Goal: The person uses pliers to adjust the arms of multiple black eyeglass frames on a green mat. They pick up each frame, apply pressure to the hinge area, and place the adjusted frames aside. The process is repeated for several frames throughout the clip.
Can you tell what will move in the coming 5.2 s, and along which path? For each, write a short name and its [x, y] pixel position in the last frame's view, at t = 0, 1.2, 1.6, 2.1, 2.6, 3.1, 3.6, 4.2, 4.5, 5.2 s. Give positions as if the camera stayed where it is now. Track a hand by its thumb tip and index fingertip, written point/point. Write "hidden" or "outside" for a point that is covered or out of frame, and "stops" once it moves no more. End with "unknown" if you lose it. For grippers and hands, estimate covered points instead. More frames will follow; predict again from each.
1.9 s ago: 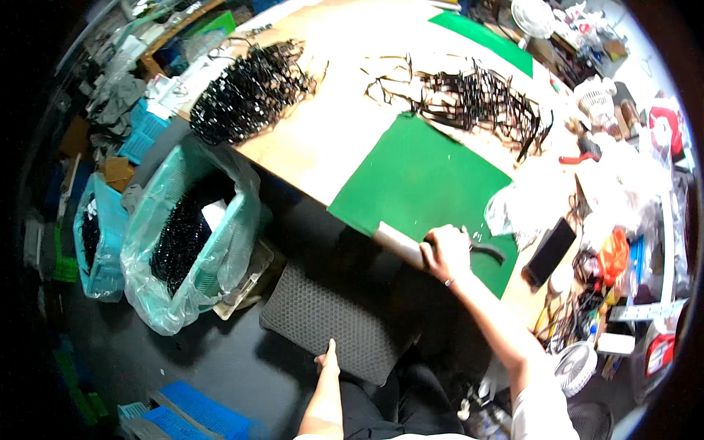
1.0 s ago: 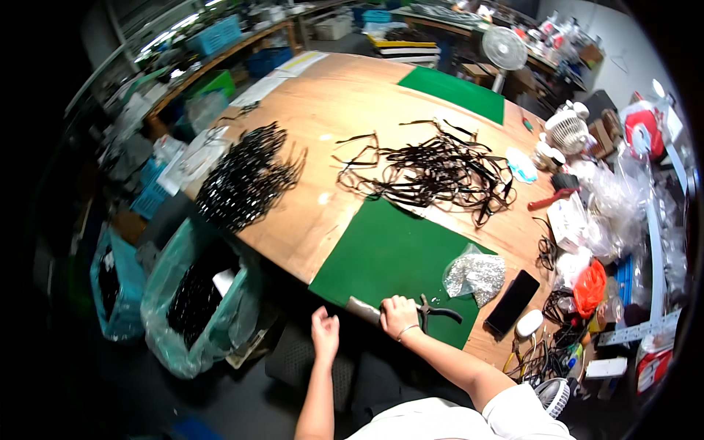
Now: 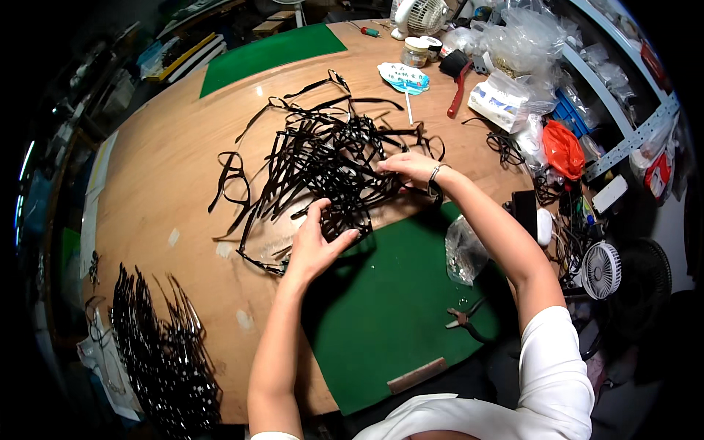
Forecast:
tangled pile of black eyeglass frames: [327, 167] [332, 228] stops
black-handled pliers: [464, 320] [463, 301] [457, 333] [439, 272] [478, 296] [444, 299] [470, 347] [445, 352] [445, 345] [454, 387]
clear bag of small metal parts: [465, 251] [465, 251] [465, 251] [474, 235] [470, 242] stops
black eyeglass frame: hidden [289, 318] [332, 388] [346, 362] [380, 358] [386, 356] [397, 342] [377, 361] [390, 359] [398, 365]
left hand: [354, 234]/[328, 204] [297, 309]/[292, 298] [377, 402]/[323, 389] [392, 380]/[341, 372] [426, 384]/[366, 372] [435, 379]/[378, 369] [448, 367]/[390, 359] [434, 380]/[376, 376] [438, 377]/[391, 377] [439, 401]/[382, 374]
right hand: [380, 165]/[380, 176] [462, 310]/[473, 298] [456, 342]/[455, 329] [455, 274]/[449, 250] [481, 309]/[477, 299] [457, 305]/[455, 297] [458, 350]/[461, 348] [434, 372]/[431, 368] [436, 372]/[434, 365] [461, 402]/[453, 391]

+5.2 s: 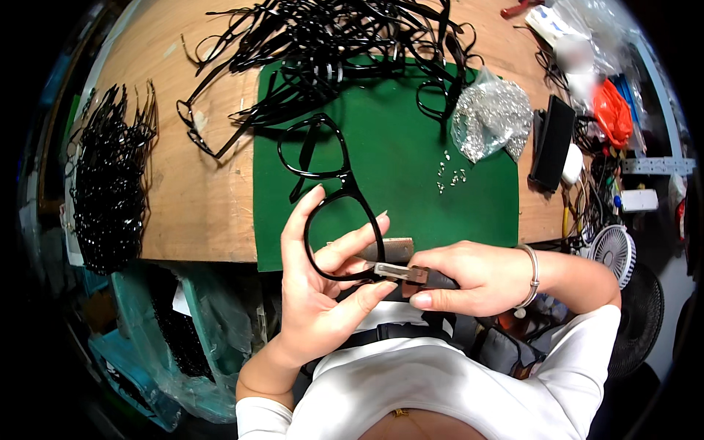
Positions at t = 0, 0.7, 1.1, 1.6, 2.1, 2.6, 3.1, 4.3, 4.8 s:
black-handled pliers: [416, 277] [438, 235] [447, 188] [443, 190] [433, 187] [414, 191] [423, 193] [432, 242] [428, 209]
black eyeglass frame: [343, 181] [358, 198] [368, 230] [391, 247] [401, 249] [389, 281] [395, 283] [380, 298] [197, 224]
left hand: [387, 282]/[315, 190] [388, 278]/[332, 208] [382, 300]/[336, 220] [402, 280]/[391, 237] [411, 275]/[396, 231] [404, 298]/[389, 243] [406, 294]/[394, 244] [384, 306]/[389, 266] [222, 235]/[220, 214]
right hand: [418, 306]/[413, 287] [444, 247]/[446, 233] [455, 202]/[454, 187] [452, 205]/[454, 192] [406, 220]/[410, 226] [400, 229]/[401, 237] [404, 236]/[407, 237] [435, 269]/[437, 254] [417, 228]/[423, 217]

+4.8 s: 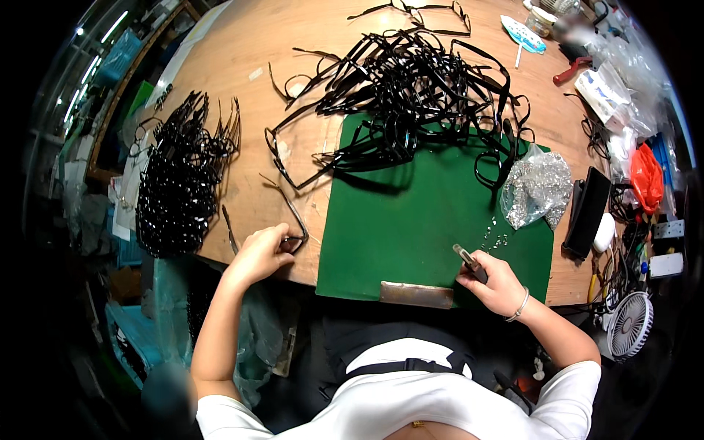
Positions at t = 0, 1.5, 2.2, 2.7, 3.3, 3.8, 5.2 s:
black-handled pliers: [472, 264] [477, 274] [480, 258] [467, 318] [458, 309] [459, 309] [472, 247]
black eyeglass frame: [279, 159] [425, 235] [436, 227] [432, 233] [439, 235] [439, 234] [434, 274]
left hand: [288, 254]/[290, 236] [446, 306]/[406, 244] [458, 305]/[413, 233] [441, 318]/[404, 236] [442, 309]/[412, 237] [444, 306]/[411, 236] [443, 295]/[432, 258]
right hand: [461, 280]/[467, 271] [460, 295]/[464, 284] [461, 288]/[458, 292] [462, 339]/[457, 329] [453, 324]/[462, 306] [452, 320]/[462, 306] [448, 258]/[451, 259]

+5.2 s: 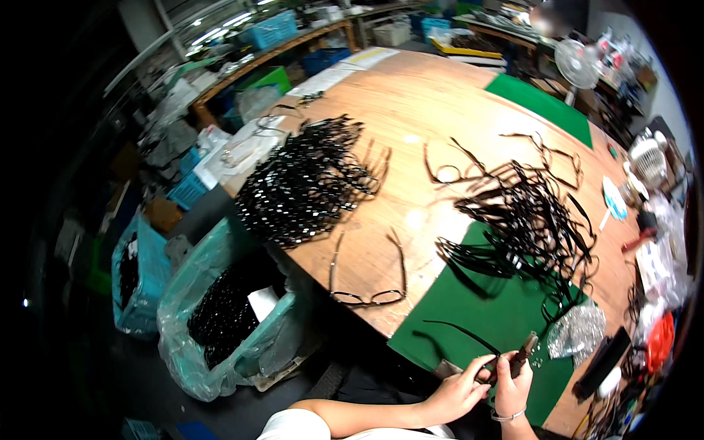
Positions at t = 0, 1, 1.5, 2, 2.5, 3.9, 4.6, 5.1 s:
black-handled pliers: [521, 356] [524, 361] [499, 402] [488, 398] [520, 367] [505, 385] [518, 371] [521, 368]
black eyeglass frame: [491, 365] [499, 374] [463, 402] [459, 408] [436, 367] [376, 280] stops
black eyeglass frame: hidden hidden hidden hidden hidden [475, 260] [480, 355] [484, 353]
left hand: [483, 386]/[489, 355] [498, 395]/[509, 362] [465, 408]/[481, 386] [465, 412]/[476, 391] [438, 384]/[448, 359] [483, 224]/[482, 235] [466, 406]/[466, 341] [471, 410]/[469, 339]
right hand: [502, 359]/[502, 361] [510, 362]/[512, 351] [493, 413]/[487, 406] [483, 405]/[492, 404] [506, 376]/[507, 372] [507, 396]/[520, 372] [519, 383]/[525, 375] [518, 380]/[524, 372]

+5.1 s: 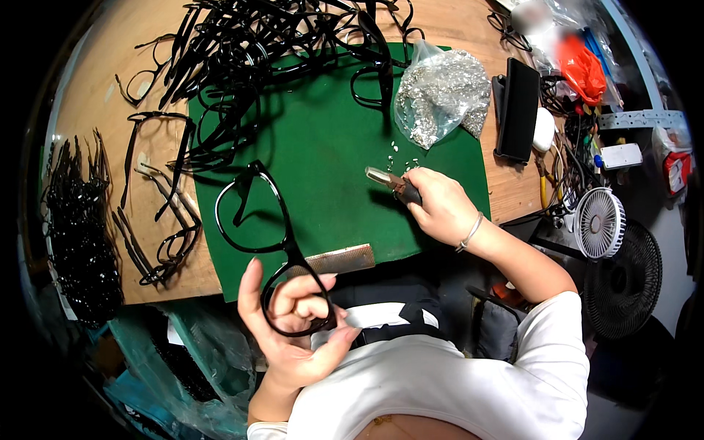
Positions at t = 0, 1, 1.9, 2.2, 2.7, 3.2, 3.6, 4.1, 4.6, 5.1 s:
black-handled pliers: [399, 186] [376, 239] [390, 268] [405, 221] [393, 183] [384, 221] [369, 199] [374, 203] [388, 278] [381, 272]
black eyeglass frame: [292, 251] [285, 220] [288, 220] [300, 242] [333, 291] [343, 271] [349, 299] [345, 296] [335, 324] [344, 325]
left hand: [353, 326]/[247, 260] [367, 299]/[279, 224] [351, 304]/[275, 223] [351, 320]/[283, 246] [349, 321]/[328, 275] [371, 292]/[341, 248] [369, 308]/[349, 251] [372, 310]/[346, 256] [347, 332]/[346, 285] [355, 331]/[350, 285]
right hand: [410, 202]/[408, 187] [356, 287]/[356, 280] [392, 298]/[395, 277] [408, 231]/[410, 218] [405, 198]/[405, 184] [350, 249]/[359, 239] [349, 248]/[358, 252] [349, 254]/[357, 245] [385, 306]/[391, 290] [383, 299]/[397, 272]

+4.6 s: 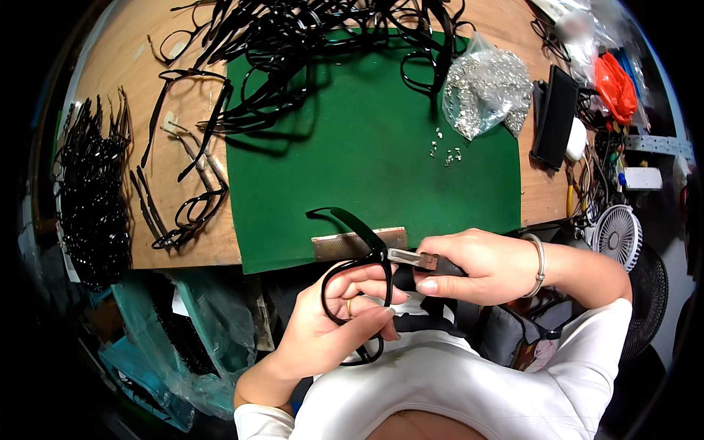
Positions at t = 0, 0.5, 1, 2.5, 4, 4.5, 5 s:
black-handled pliers: [427, 262] [419, 255] [419, 196] [446, 156] [452, 215] [430, 196] [459, 224]
black eyeglass frame: [375, 302] [384, 304] [213, 225] [204, 231] stops
black eyeglass frame: [195, 77] [195, 77] [195, 77] [314, 231] [349, 168] [351, 168] [341, 171]
left hand: [380, 313]/[385, 263] [387, 313]/[388, 264] [261, 225]/[247, 195] [365, 317]/[286, 240] [411, 257]/[330, 188] [410, 257]/[323, 185] [407, 250]/[315, 193]
right hand: [423, 289]/[426, 275] [421, 283]/[432, 257] [413, 220]/[420, 204] [455, 172]/[456, 158] [411, 248]/[414, 228] [410, 245]/[407, 233] [410, 247]/[420, 231]

